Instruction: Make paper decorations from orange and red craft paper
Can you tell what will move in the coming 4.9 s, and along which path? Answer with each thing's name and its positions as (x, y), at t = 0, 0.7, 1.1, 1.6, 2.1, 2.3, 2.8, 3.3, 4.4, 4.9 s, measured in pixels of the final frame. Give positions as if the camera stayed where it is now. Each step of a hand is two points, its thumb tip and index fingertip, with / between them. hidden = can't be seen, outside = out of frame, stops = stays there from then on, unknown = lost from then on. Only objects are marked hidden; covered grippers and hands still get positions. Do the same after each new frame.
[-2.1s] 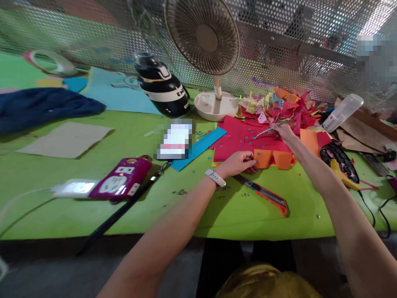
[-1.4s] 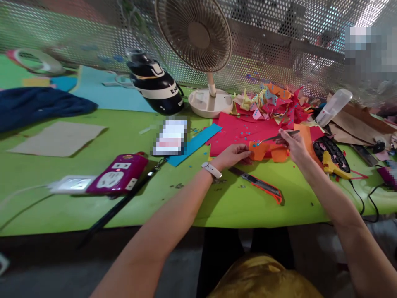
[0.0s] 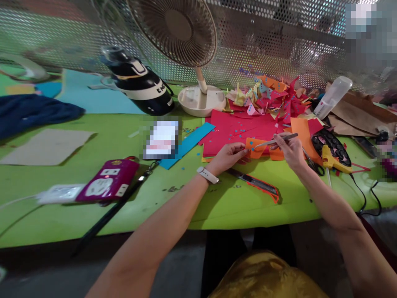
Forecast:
right hand: (274, 136)/(274, 140) (273, 136)/(273, 141) (273, 136)/(273, 140) (275, 136)/(274, 140) (276, 135)/(274, 139) (277, 135)/(275, 138) (276, 135)/(275, 139) (276, 135)/(274, 139) (269, 140)/(266, 136) (264, 146)/(258, 146)

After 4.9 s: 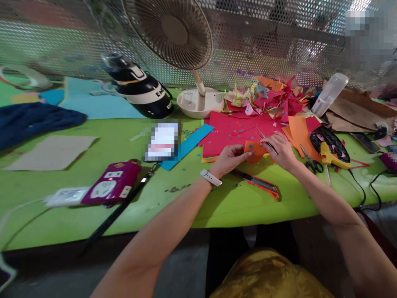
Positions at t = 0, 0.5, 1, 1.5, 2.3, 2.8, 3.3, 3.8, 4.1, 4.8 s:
metal tweezers: (267, 142) (268, 141) (280, 131) stops
yellow hot glue gun: (331, 156) (331, 156) (331, 156) (331, 156) (329, 156) (329, 156) (327, 140) (269, 154) stops
left hand: (255, 153)/(254, 153) (254, 156)/(256, 152) (252, 153)/(247, 156) (250, 147)/(243, 145) (249, 151)/(243, 153) (249, 152)/(244, 152) stops
right hand: (262, 145)/(256, 145) (263, 144)/(258, 144) (277, 135)/(271, 132) (282, 142)/(273, 140) (309, 146)/(297, 132) (335, 165)/(331, 154) (318, 148)/(318, 145) (263, 163)/(266, 163) stops

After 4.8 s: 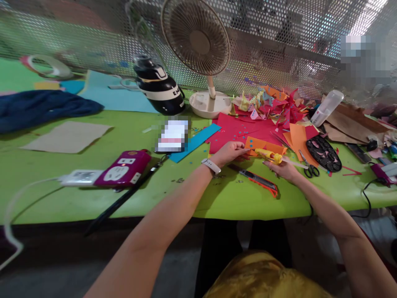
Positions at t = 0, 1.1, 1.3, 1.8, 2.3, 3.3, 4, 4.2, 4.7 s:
metal tweezers: (281, 138) (281, 138) (281, 138) (281, 138) (281, 138) (281, 138) (281, 138) (281, 138) (292, 135)
yellow hot glue gun: (270, 156) (269, 156) (269, 156) (270, 156) (270, 156) (296, 150) (321, 162) stops
right hand: (263, 163)/(266, 164) (262, 164)/(266, 165) (262, 164)/(266, 165) (262, 164)/(267, 166) (262, 165)/(266, 165) (297, 157)/(298, 149) (319, 154)/(317, 151) (294, 149)/(295, 146) (297, 135)/(295, 130)

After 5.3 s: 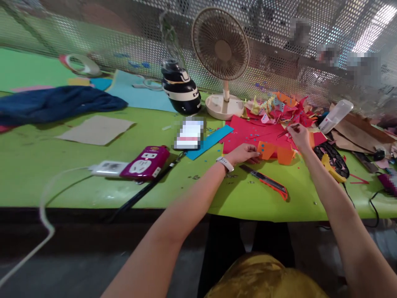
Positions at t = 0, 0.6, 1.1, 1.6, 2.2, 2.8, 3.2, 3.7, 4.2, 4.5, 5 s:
metal tweezers: (289, 129) (271, 128) (270, 129) (270, 128) (268, 130) (268, 130) (269, 130) (288, 132) (286, 152) stops
right hand: (289, 126)/(289, 128) (275, 122)/(275, 126) (272, 123)/(271, 127) (271, 123)/(271, 127) (270, 123)/(271, 127) (270, 124)/(270, 128) (270, 124)/(270, 128) (289, 125)/(290, 128) (286, 146)/(287, 148) stops

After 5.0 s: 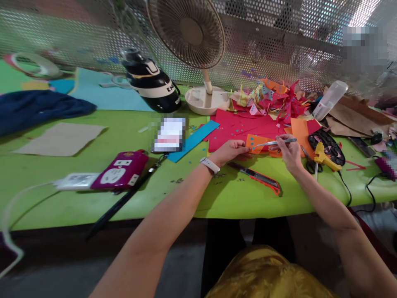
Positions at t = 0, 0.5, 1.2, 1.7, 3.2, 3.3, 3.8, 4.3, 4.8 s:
metal tweezers: (275, 143) (275, 143) (274, 144) (274, 144) (276, 144) (276, 144) (276, 143) (277, 143) (292, 137)
right hand: (276, 137)/(278, 139) (276, 137)/(278, 139) (277, 137)/(279, 140) (277, 138)/(279, 140) (277, 138)/(279, 139) (278, 138)/(279, 139) (277, 137)/(279, 138) (277, 137)/(278, 138) (289, 133)/(282, 131)

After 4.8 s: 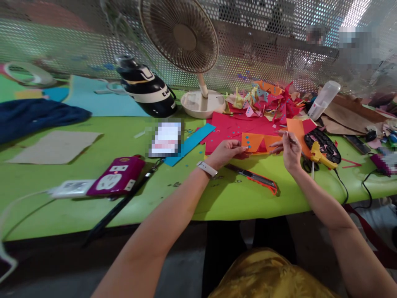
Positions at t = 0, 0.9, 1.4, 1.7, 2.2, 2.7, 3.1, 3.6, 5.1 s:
orange paper cutout with blue dots: (261, 143) (260, 144) (261, 144) (259, 145) (258, 146) (259, 147) (263, 143) (260, 147) (212, 134)
metal tweezers: (287, 137) (280, 137) (281, 137) (280, 138) (278, 138) (278, 139) (282, 138) (284, 140) (270, 161)
left hand: (251, 149)/(246, 151) (255, 149)/(250, 153) (252, 150)/(248, 154) (252, 149)/(245, 156) (253, 150)/(247, 156) (255, 158)/(251, 156) (254, 152)/(251, 151) (253, 148)/(251, 152) (233, 137)/(229, 135)
right hand: (284, 133)/(278, 131) (268, 142)/(265, 136) (268, 141)/(267, 135) (266, 143)/(263, 137) (266, 143)/(263, 138) (266, 144)/(265, 139) (271, 141)/(270, 136) (272, 142)/(272, 136) (279, 163)/(270, 157)

